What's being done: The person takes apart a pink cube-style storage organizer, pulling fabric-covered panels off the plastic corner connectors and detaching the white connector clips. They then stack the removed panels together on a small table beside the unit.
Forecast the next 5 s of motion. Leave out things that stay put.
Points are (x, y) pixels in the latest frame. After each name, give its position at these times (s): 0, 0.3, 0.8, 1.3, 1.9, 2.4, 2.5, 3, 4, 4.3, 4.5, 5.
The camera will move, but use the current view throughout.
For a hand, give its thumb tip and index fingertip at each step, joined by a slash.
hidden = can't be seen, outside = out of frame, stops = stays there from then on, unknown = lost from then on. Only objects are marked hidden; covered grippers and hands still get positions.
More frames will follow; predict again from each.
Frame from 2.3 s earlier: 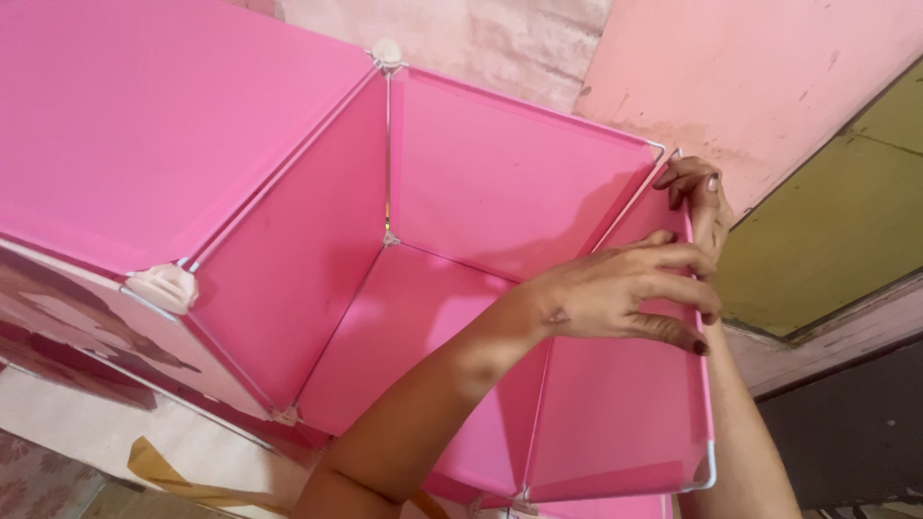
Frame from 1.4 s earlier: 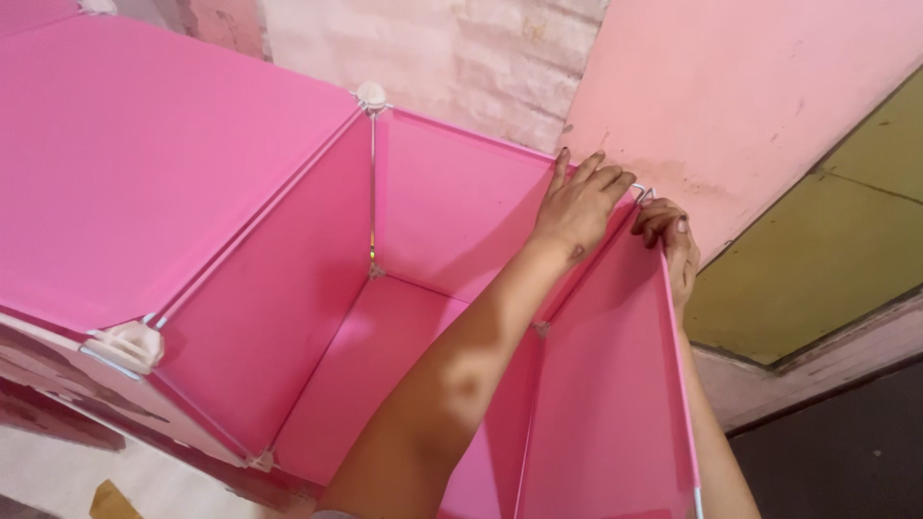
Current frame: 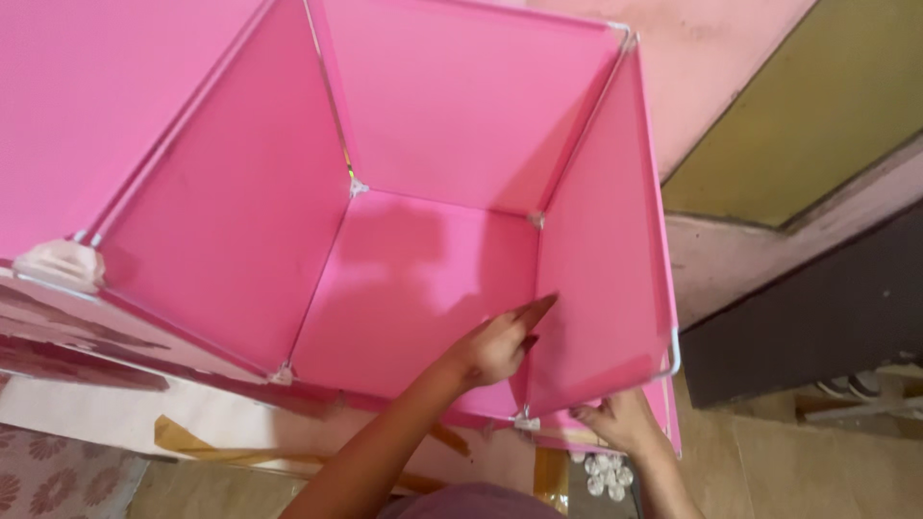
pink square panel: (598, 252) (602, 249) (611, 260) (614, 257) (612, 274) (601, 267) (598, 267) (625, 258) (583, 251) stops
left hand: (527, 342)/(549, 300) (518, 438)/(518, 402) (519, 436)/(519, 409) (521, 434)/(523, 408) (523, 436)/(510, 415) (518, 425)/(516, 386) (528, 400)/(525, 364) (643, 335)/(684, 294) (717, 403)/(726, 398) (691, 491)/(707, 468) (654, 503)/(670, 477) (692, 502)/(719, 484)
right hand: (569, 401)/(573, 373) (533, 416)/(541, 405) (544, 396)/(556, 419) (543, 402)/(555, 422) (538, 410)/(544, 413) (533, 409)/(542, 419) (542, 413)/(550, 409) (554, 406)/(565, 397) (570, 458)/(575, 459) (554, 464)/(570, 448) (557, 457)/(565, 447) (627, 406)/(631, 384)

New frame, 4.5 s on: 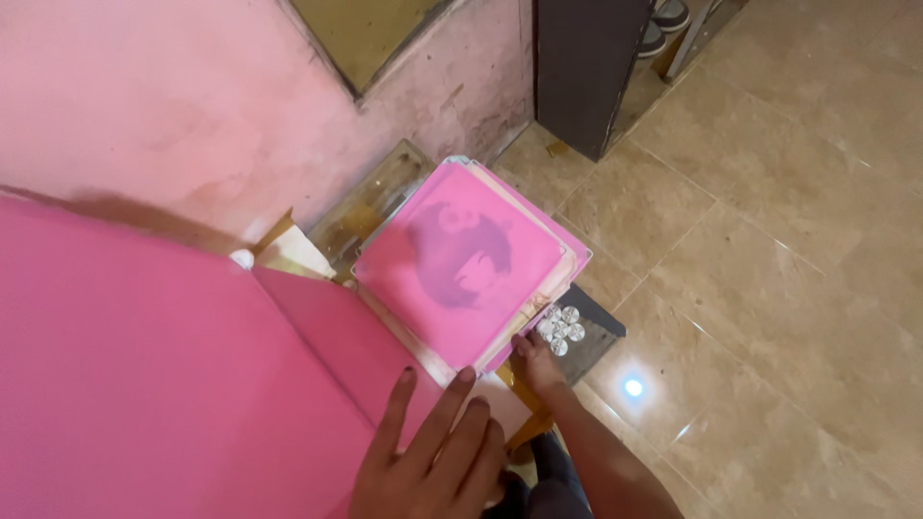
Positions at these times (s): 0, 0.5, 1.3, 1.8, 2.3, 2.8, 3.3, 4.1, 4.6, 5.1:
pink square panel: (151, 382) (151, 382) (151, 382) (151, 382) (151, 382) (151, 382) (151, 382) (151, 382) (151, 382) (113, 370)
white round plastic connector: hidden (469, 294) outside outside outside outside outside outside outside outside
left hand: (486, 463)/(478, 427) (510, 430)/(518, 388) outside outside outside outside outside outside outside outside
right hand: (512, 345)/(511, 332) (481, 298)/(471, 272) outside outside outside outside outside outside outside outside

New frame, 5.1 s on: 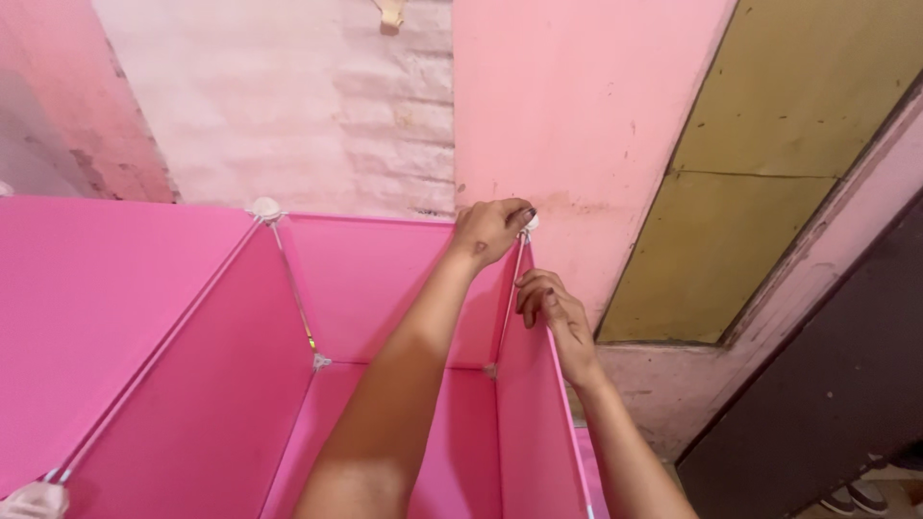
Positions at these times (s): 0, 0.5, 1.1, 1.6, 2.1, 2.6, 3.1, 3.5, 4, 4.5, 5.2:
pink square panel: (588, 473) (588, 473) (588, 473) (588, 473) (588, 473) (588, 473) (588, 473) (588, 473) (588, 473) (697, 463) (711, 417)
left hand: (530, 212)/(530, 208) (535, 216)/(540, 215) (538, 222)/(542, 222) (511, 225)/(523, 208) (468, 225)/(474, 226) (470, 229)/(478, 225) (502, 318)/(507, 274) outside/(580, 504) outside outside outside
right hand: (550, 289)/(527, 309) (546, 289)/(538, 317) (548, 288)/(544, 317) (540, 283)/(528, 309) (533, 218)/(529, 200) (527, 222)/(522, 205) (553, 334)/(548, 299) (589, 480)/(584, 468) outside outside outside

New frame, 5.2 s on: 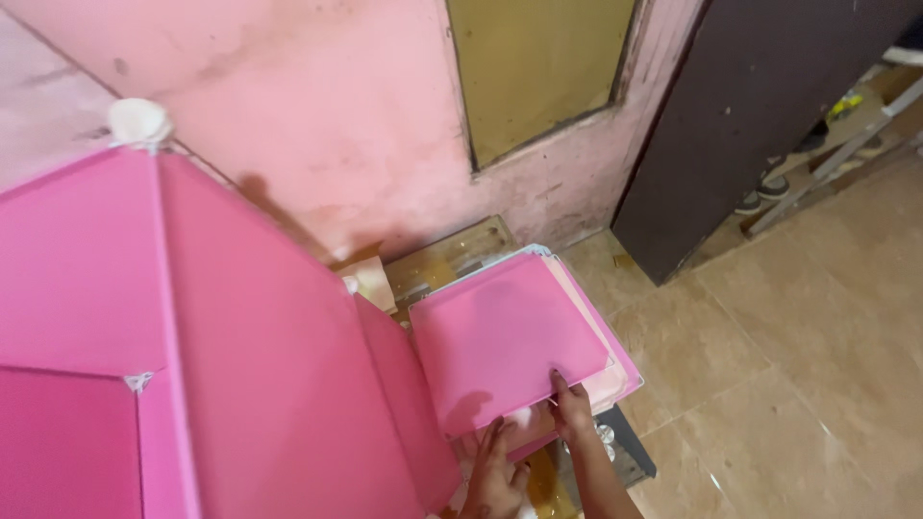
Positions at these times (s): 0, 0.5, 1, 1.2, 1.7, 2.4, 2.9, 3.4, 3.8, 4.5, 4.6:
pink square panel: (505, 343) (516, 507) hidden outside outside outside outside outside outside outside outside
left hand: (524, 464)/(511, 419) (527, 437)/(545, 384) outside/(465, 470) outside unknown
right hand: (554, 367)/(550, 364) (604, 342)/(598, 331) (573, 425)/(617, 321) (424, 466)/(432, 357) outside outside outside outside outside outside outside

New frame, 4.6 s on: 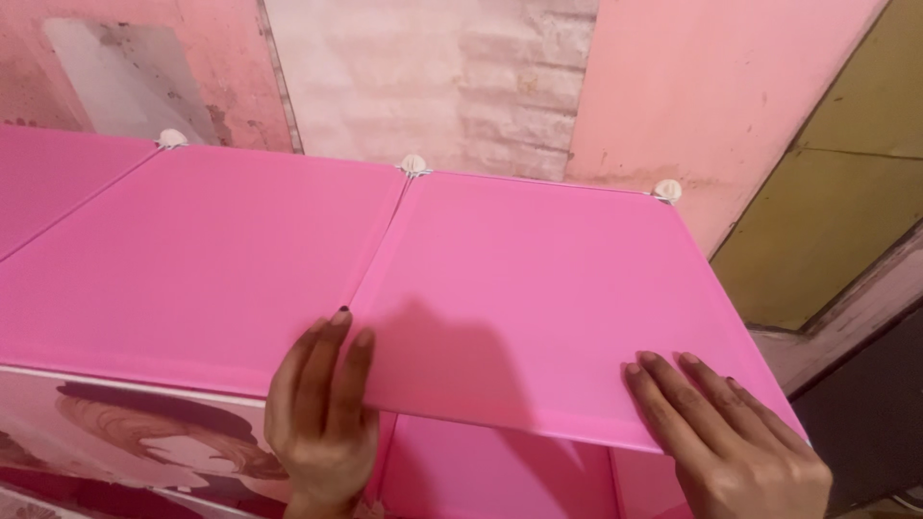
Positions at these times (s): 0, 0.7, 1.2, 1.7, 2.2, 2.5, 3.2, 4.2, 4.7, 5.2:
left hand: (367, 339)/(365, 330) (340, 382)/(340, 355) (345, 376)/(322, 348) (343, 376)/(323, 350) (345, 387)/(327, 360) (344, 393)/(327, 365) (341, 394)/(325, 371) (340, 392)/(326, 373) (337, 394)/(322, 372) (346, 398)/(328, 374)
right hand: (673, 416)/(643, 358) (637, 432)/(621, 360) (513, 461)/(489, 375) (510, 470)/(491, 375) (534, 466)/(505, 378) (540, 472)/(512, 380) (544, 462)/(513, 382) (538, 471)/(523, 380) (533, 480)/(524, 383) (550, 480)/(530, 389)

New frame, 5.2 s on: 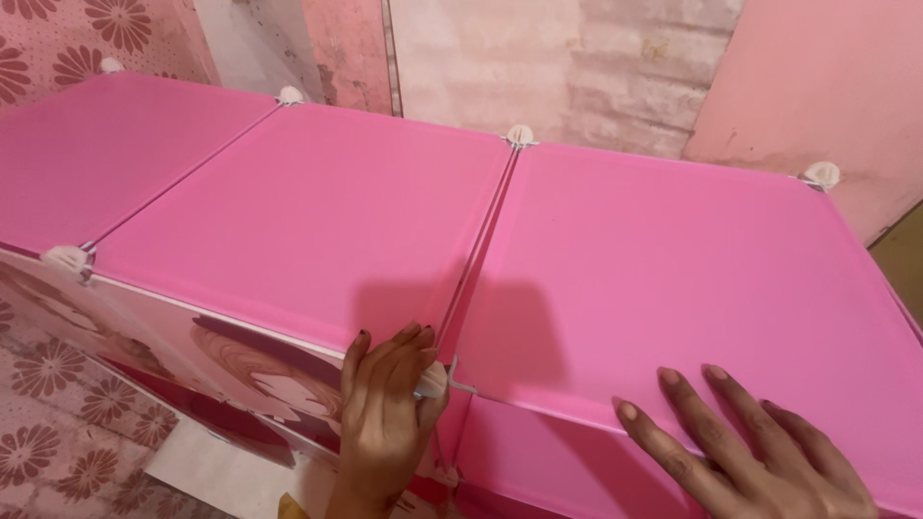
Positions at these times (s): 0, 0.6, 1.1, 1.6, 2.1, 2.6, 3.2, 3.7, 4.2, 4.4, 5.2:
white round plastic connector: (822, 174) (822, 174) (822, 174) (822, 174) (822, 174) (823, 208) (842, 216) stops
pink square panel: (666, 296) (668, 295) (669, 303) (655, 308) (682, 317) (663, 337) (618, 345) stops
left hand: (437, 373)/(425, 348) (443, 377)/(433, 352) (451, 369)/(433, 350) (626, 440)/(629, 413) outside/(845, 469) (813, 249)/(790, 250) (775, 223)/(770, 222) (779, 222)/(773, 219) (784, 220)/(782, 215) (783, 220)/(779, 215) (775, 219)/(783, 217)
right hand: (647, 491)/(632, 392) (646, 480)/(630, 396) (659, 433)/(610, 390) outside/(845, 434) (842, 283)/(830, 261) (815, 215)/(807, 194) (820, 223)/(811, 205) (823, 220)/(811, 205) stops

